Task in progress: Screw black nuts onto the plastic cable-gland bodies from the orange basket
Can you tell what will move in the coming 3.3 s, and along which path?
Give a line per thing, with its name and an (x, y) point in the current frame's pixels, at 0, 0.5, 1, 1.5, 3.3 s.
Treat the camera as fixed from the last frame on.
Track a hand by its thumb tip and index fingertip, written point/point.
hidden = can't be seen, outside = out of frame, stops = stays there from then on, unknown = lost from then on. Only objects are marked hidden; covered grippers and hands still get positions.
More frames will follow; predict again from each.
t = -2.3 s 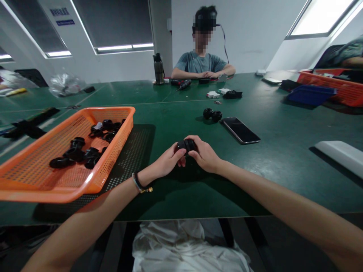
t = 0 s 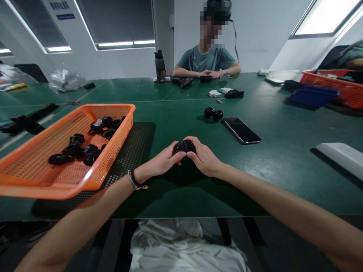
black plastic cable gland with nut: (185, 147) (182, 146) (182, 146) (185, 142) (217, 114)
left hand: (187, 152)/(183, 152) (173, 133)/(181, 147) (172, 137)/(178, 147) (185, 146)/(181, 137) (188, 161)/(189, 156)
right hand: (186, 153)/(182, 143) (182, 153)/(178, 140) (178, 150)/(177, 142) (183, 148)/(181, 137) (211, 129)/(208, 126)

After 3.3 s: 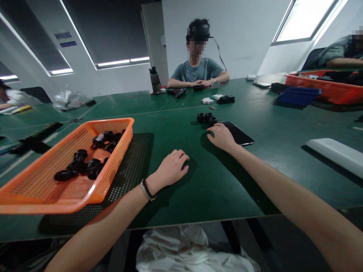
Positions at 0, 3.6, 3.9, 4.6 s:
right hand: (207, 135)/(204, 132) (191, 147)/(186, 140) stops

